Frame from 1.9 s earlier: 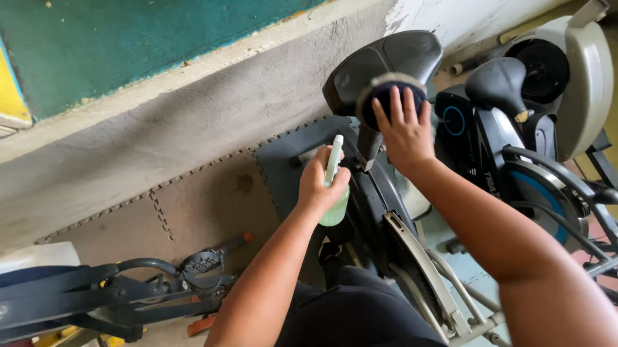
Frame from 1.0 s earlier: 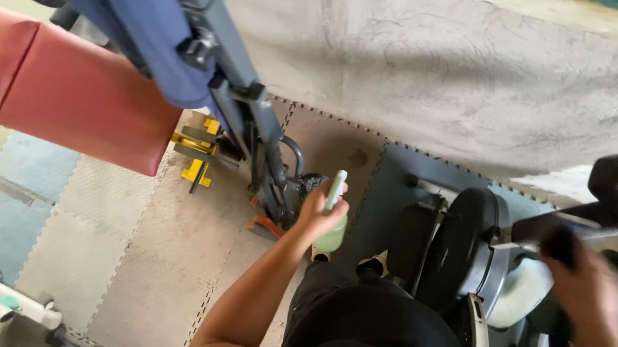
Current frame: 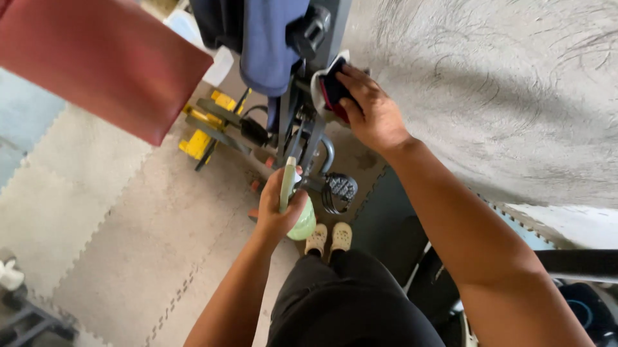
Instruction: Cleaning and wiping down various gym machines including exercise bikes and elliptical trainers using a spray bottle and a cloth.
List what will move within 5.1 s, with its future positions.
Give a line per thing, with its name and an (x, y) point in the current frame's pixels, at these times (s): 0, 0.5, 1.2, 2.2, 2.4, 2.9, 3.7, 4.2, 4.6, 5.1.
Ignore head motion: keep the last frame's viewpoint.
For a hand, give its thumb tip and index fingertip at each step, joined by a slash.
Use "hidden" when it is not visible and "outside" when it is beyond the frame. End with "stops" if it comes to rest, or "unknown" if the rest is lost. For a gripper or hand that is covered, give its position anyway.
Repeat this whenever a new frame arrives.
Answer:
green spray bottle: (296, 205) (311, 229) (293, 213) (230, 194) (227, 191) (231, 206) (288, 345) outside outside outside
grey, navy and red cloth: (332, 90) (336, 92) (323, 157) (299, 144) (297, 138) (291, 166) outside outside outside outside
left hand: (301, 194)/(297, 173) (313, 217)/(307, 197) (296, 201)/(295, 179) (241, 187)/(249, 170) (239, 183)/(246, 165) (245, 198)/(253, 184) outside outside outside outside
right hand: (344, 107)/(340, 79) (348, 101)/(344, 75) (326, 157)/(335, 139) (285, 149)/(310, 146) (287, 137)/(304, 137) (283, 179)/(297, 170) outside outside outside unknown

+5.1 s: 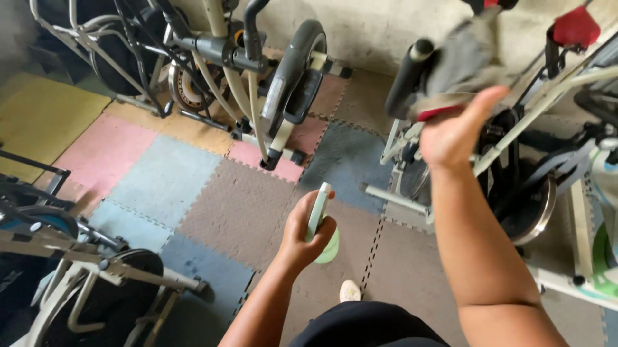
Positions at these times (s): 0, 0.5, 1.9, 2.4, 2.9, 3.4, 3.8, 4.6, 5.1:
green spray bottle: (323, 231) (370, 170) (333, 114) (337, 106) (332, 111) (311, 109) (306, 109) (310, 124) (312, 65)
grey, navy and red cloth: (462, 69) (397, 81) (396, 72) (409, 61) (419, 67) (475, 56) (403, 54) (398, 51) (420, 92)
elliptical handlebar with black foam grip: (403, 96) (387, 99) (398, 98) (396, 91) (391, 82) (376, 77) (379, 76) (379, 75) (424, 115)
left hand: (326, 221)/(327, 194) (378, 161)/(384, 134) (345, 114)/(363, 96) (348, 105)/(367, 93) (343, 111)/(361, 96) (321, 107)/(337, 93) (316, 107)/(330, 91) (321, 121)/(336, 110) (317, 68)/(332, 59)
right hand: (502, 93)/(473, 39) (431, 75)/(404, 72) (429, 84)/(412, 72) (439, 86)/(427, 72) (433, 81)/(430, 66) (430, 82)/(451, 70) (378, 75)/(385, 58) (375, 77)/(382, 57) (390, 96)/(403, 97)

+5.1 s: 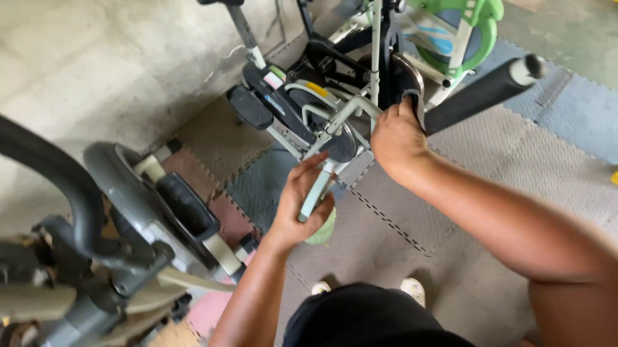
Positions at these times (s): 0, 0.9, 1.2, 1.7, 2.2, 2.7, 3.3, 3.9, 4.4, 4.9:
green spray bottle: (320, 207) (311, 197) (308, 199) (327, 198) (383, 173) (392, 167) (370, 146) (359, 135) stops
grey, navy and red cloth: (409, 108) (406, 114) (417, 112) (401, 119) (554, 55) (462, 68) (514, 98) (489, 108) (467, 105) (468, 96)
elliptical handlebar with black foam grip: (435, 120) (427, 133) (448, 124) (444, 121) (441, 113) (440, 115) (427, 121) (420, 118) (412, 118) (411, 116)
left hand: (326, 202)/(332, 179) (320, 193)/(330, 172) (318, 193)/(327, 174) (337, 192)/(346, 171) (393, 167)/(410, 146) (399, 153)/(420, 130) (376, 137)/(400, 121) (367, 130)/(389, 116) stops
right hand: (387, 137)/(391, 125) (378, 128)/(385, 120) (389, 137)/(399, 128) (402, 144)/(402, 140) (512, 100)/(572, 43) (464, 107)/(479, 90) (433, 135)/(463, 113) (430, 127)/(456, 103) (413, 130)/(439, 111) (420, 123)/(445, 93)

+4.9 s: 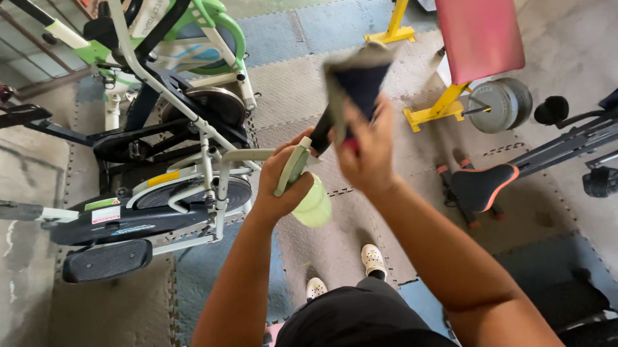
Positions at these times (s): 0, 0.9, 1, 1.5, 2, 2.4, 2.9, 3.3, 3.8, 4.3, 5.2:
green spray bottle: (307, 189) (309, 187) (308, 188) (265, 208) (237, 236) (243, 236) (249, 214) (228, 200) (170, 153) (174, 151) (169, 194)
grey, navy and red cloth: (355, 89) (353, 79) (356, 73) (364, 103) (288, 142) (252, 143) (250, 144) (250, 156) (232, 154) (249, 140) (230, 147)
elliptical handlebar with black foam grip: (322, 135) (322, 133) (321, 134) (303, 150) (324, 139) (315, 148) (318, 151) (322, 156) (330, 169) (304, 143) (306, 153)
left hand: (305, 174)/(313, 154) (305, 175)/(310, 152) (306, 175)/(310, 152) (270, 193)/(270, 167) (242, 220)/(236, 195) (247, 221)/(240, 198) (248, 200)/(238, 180) (229, 185)/(221, 166) (176, 142)/(182, 126) (186, 143)/(197, 129) (179, 184)/(188, 170)
right hand: (338, 134)/(340, 101) (331, 130)/(340, 93) (333, 124)/(341, 84) (343, 157)/(343, 103) (278, 163)/(264, 149) (257, 158)/(233, 143) (251, 162)/(234, 145) (267, 170)/(236, 149) (227, 161)/(226, 154) (254, 152)/(250, 132) (241, 156)/(238, 142)

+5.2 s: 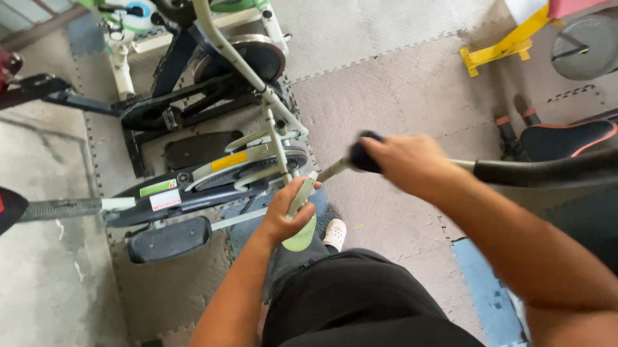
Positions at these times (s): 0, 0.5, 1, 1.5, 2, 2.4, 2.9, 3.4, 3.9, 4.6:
green spray bottle: (300, 218) (283, 203) (232, 187) (227, 188) (258, 202) (312, 205) (370, 214) (365, 200) (395, 187) (372, 165)
grey, navy and red cloth: (367, 153) (351, 147) (392, 136) (457, 203) (386, 151) (547, 204) (529, 153) (504, 151) (448, 228) (587, 138)
elliptical handlebar with black foam grip: (502, 173) (499, 173) (484, 168) (508, 172) (496, 169) (506, 169) (512, 173) (499, 167) (508, 164) (501, 155)
left hand: (310, 205)/(315, 185) (296, 194)/(307, 176) (247, 182)/(264, 169) (244, 186)/(261, 178) (273, 201)/(292, 191) (326, 206)/(347, 189) (388, 211)/(405, 193) (395, 197)/(405, 172) (438, 188)/(445, 176) (397, 169)/(411, 162)
right hand: (385, 167)/(377, 147) (355, 162)/(357, 150) (371, 156)/(395, 127) (441, 203)/(475, 206) (401, 155)/(380, 164) (473, 185)/(518, 186) (490, 180)/(515, 147) (485, 181)/(505, 146) (459, 232)/(447, 219) (516, 147)/(610, 157)

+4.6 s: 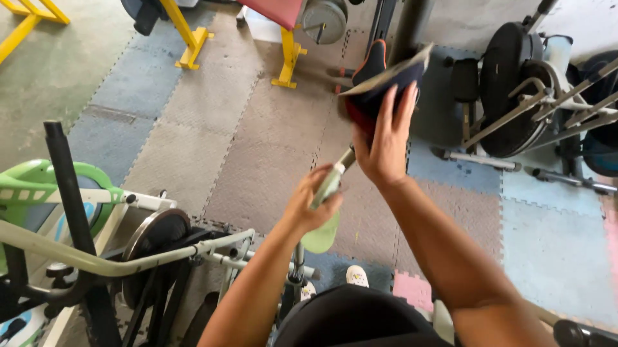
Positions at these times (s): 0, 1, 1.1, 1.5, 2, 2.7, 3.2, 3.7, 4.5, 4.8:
green spray bottle: (323, 212) (326, 217) (325, 215) (323, 222) (333, 212) (368, 187) (370, 187) (362, 190) (295, 231) (256, 255)
grey, navy and red cloth: (384, 93) (379, 92) (375, 106) (375, 103) (392, 53) (406, 24) (405, 47) (393, 93) (384, 100) (321, 179)
elliptical handlebar with black foam grip: (367, 135) (364, 140) (354, 150) (361, 146) (372, 135) (384, 124) (383, 129) (372, 138) (359, 151) (367, 145)
left hand: (337, 197)/(337, 185) (338, 199)/(334, 187) (339, 200)/(332, 189) (335, 205)/(331, 191) (340, 196)/(340, 186) (371, 176)/(373, 164) (371, 175)/(372, 166) (365, 177)/(365, 164) (298, 221)/(311, 206) (264, 240)/(267, 230)
right hand: (367, 126)/(402, 91) (362, 114)/(364, 101) (351, 127)/(357, 115) (357, 113)/(367, 108) (373, 98)/(390, 78) (376, 78)/(392, 33) (382, 72)/(438, 22) (393, 101)/(387, 91) (351, 139)/(361, 105) (300, 208)/(306, 185)

